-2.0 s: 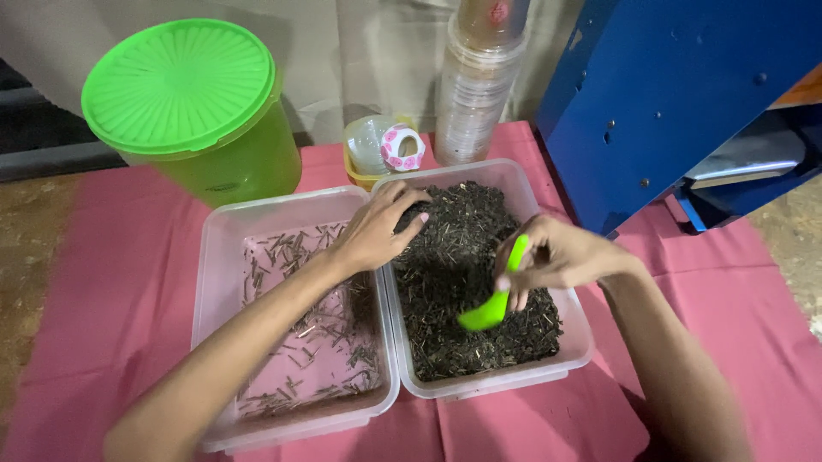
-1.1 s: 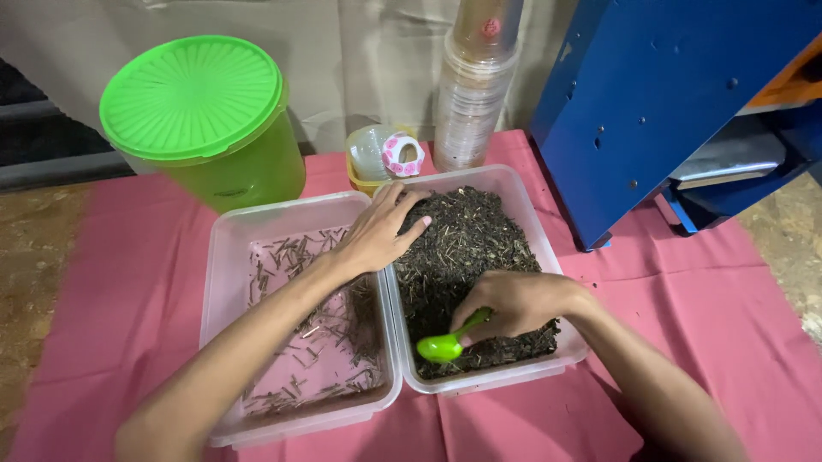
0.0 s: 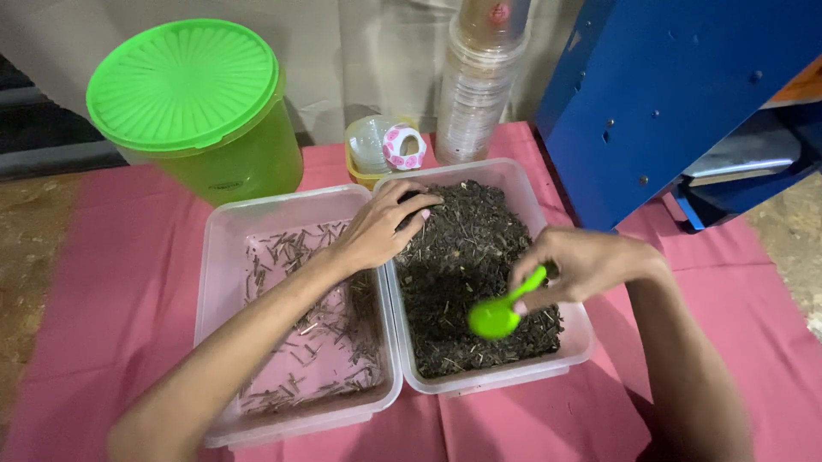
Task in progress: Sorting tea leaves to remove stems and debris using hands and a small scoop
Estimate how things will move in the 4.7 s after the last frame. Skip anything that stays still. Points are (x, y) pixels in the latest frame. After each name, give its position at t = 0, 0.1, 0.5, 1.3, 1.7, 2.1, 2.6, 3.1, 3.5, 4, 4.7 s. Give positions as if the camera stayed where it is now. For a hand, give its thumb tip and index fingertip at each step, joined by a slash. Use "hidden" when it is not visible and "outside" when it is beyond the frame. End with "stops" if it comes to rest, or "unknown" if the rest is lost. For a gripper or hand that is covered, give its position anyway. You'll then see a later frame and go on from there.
green plastic scoop: (505, 309) (511, 333) (516, 278) (534, 264) (538, 265) (536, 268) (520, 268) (519, 256) (521, 258) (525, 257) (528, 261)
left hand: (425, 212)/(436, 202) (423, 218)/(435, 211) (433, 232)/(440, 209) (452, 233)/(481, 224) (456, 238)/(475, 228) (463, 234)/(470, 226) (472, 245)/(471, 242) (476, 250)/(473, 242) (482, 249)/(484, 243) (479, 249)/(482, 246) (474, 259)/(479, 259)
right hand: (521, 315)/(504, 304) (522, 343)/(545, 324) (526, 287)/(530, 285) (533, 272)/(540, 262) (538, 275)/(540, 256) (549, 274)/(539, 258) (546, 275)/(553, 273) (547, 267)/(547, 263) (548, 266)/(549, 262) (550, 269)/(555, 263) (557, 276)/(558, 264)

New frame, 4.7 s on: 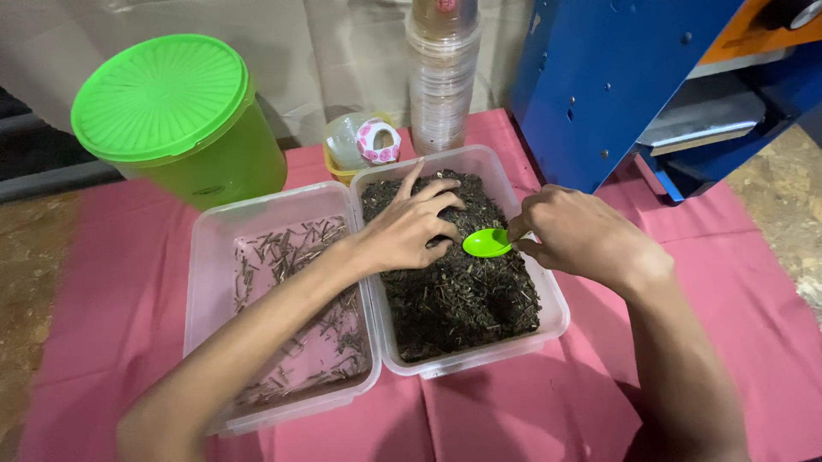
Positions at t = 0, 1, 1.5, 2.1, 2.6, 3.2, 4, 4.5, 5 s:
green plastic scoop: (495, 241) (416, 245) (317, 304) (476, 190) (465, 183) (458, 201) (377, 221) (398, 223) (407, 195)
left hand: (446, 244)/(452, 243) (383, 263)/(382, 260) (260, 338)/(255, 332) (409, 253)/(418, 219) (418, 211)/(394, 233) (377, 169)/(365, 212) (367, 157)/(353, 201) (362, 156)/(348, 198) (370, 166)/(358, 210)
right hand: (522, 253)/(524, 242) (448, 255)/(447, 243) (337, 289)/(338, 288) (497, 176)/(488, 165) (468, 190)/(463, 179) (460, 219)/(469, 217) (389, 223)/(380, 214) (413, 225)/(399, 216) (419, 197)/(404, 189)

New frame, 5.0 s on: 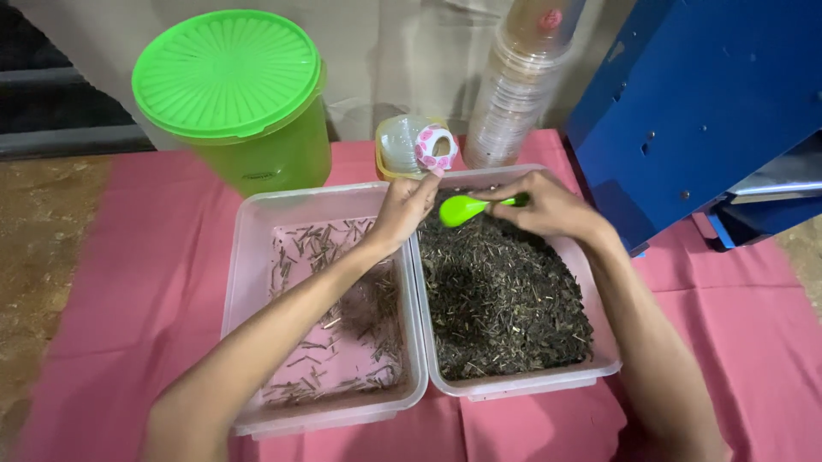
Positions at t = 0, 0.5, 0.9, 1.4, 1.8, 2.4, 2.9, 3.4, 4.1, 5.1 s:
green plastic scoop: (471, 207) (522, 205) (509, 291) (505, 217) (493, 252) (484, 229) (522, 244) (481, 303) (551, 191) (520, 192)
left hand: (437, 172)/(419, 215) (460, 200)/(434, 243) (460, 207)/(429, 244) (463, 210)/(429, 245) (458, 203)/(426, 237) (461, 210)/(430, 246) (465, 222)/(434, 249) (467, 227)/(435, 255) (462, 228)/(469, 224) (458, 224)/(472, 213)
right hand: (484, 211)/(468, 200) (539, 219)/(522, 202) (529, 296)/(506, 286) (514, 226)/(510, 215) (505, 261)/(501, 253) (496, 238)/(501, 235) (542, 254)/(542, 246) (497, 305)/(487, 301) (572, 205)/(558, 191) (533, 202)/(522, 191)

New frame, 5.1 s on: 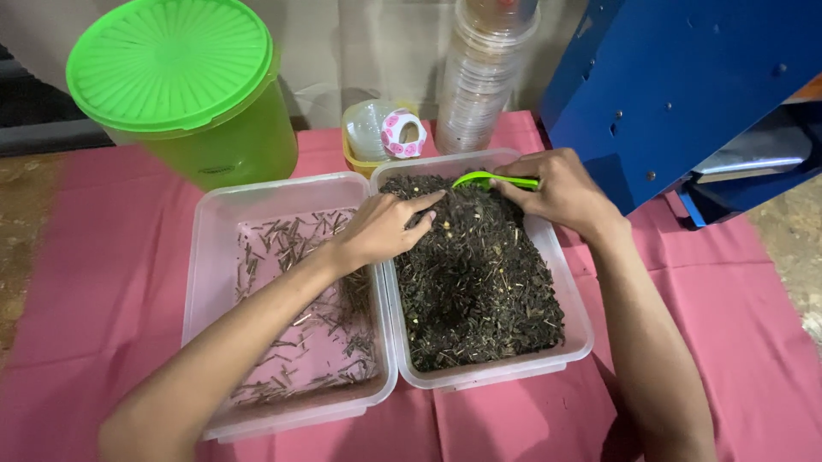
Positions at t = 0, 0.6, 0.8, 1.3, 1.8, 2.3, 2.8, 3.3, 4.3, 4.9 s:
green plastic scoop: (488, 178) (505, 163) (501, 174) (498, 184) (507, 190) (499, 186) (526, 219) (526, 234) (527, 260) (519, 317)
left hand: (426, 213)/(441, 201) (439, 219)/(443, 207) (451, 251)/(447, 212) (443, 237)/(448, 209) (435, 214)/(447, 201) (426, 210)/(444, 189) stops
right hand: (502, 189)/(490, 177) (515, 165)/(510, 160) (497, 169)/(504, 173) (479, 191)/(494, 201) (497, 181)/(503, 200) (501, 178)/(505, 182) (551, 211)/(543, 211) (556, 251)/(556, 241) (542, 258)/(537, 265) (523, 324)/(526, 315)

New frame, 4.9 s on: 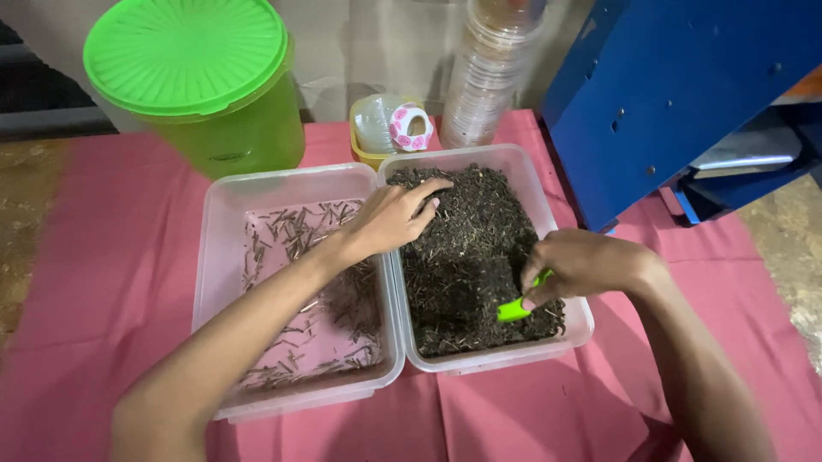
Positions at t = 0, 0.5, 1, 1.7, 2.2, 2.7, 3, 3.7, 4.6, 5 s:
green plastic scoop: (521, 303) (499, 232) (493, 227) (475, 282) (482, 204) (487, 184) (521, 176) (538, 228) (521, 193) (507, 193)
left hand: (429, 199)/(450, 188) (423, 194)/(448, 185) (426, 196)/(449, 185) (428, 201)/(446, 198) (424, 195)/(435, 191) (426, 212)/(430, 204) (434, 206)/(433, 208) (439, 209)/(444, 200) (447, 216)/(451, 218) (439, 214)/(448, 211)
right hand: (526, 309)/(528, 301) (512, 233)/(494, 232) (513, 231)/(497, 233) (482, 289)/(472, 282) (486, 198)/(485, 201) (496, 184)/(494, 183) (555, 185)/(528, 167) (536, 210)/(546, 207) (535, 159)/(544, 160) (512, 165)/(520, 162)

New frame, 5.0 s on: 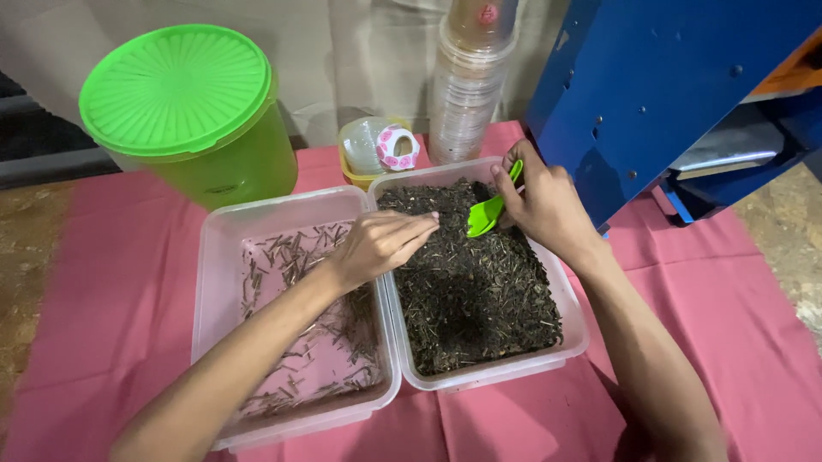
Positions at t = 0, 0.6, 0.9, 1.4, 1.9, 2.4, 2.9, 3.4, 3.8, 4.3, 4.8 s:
green plastic scoop: (493, 208) (516, 184) (528, 194) (496, 194) (494, 194) (494, 203) (498, 208) (502, 208) (521, 214) (511, 219) (504, 215)
right hand: (496, 180)/(504, 177) (521, 167)/(515, 141) (535, 162)/(530, 143) (504, 179)/(496, 166) (502, 187)/(495, 182) (496, 193)/(492, 189) (498, 195)/(494, 186) (502, 186)/(495, 171) (529, 180)/(523, 166) (529, 186)/(516, 171) (525, 180)/(515, 167)

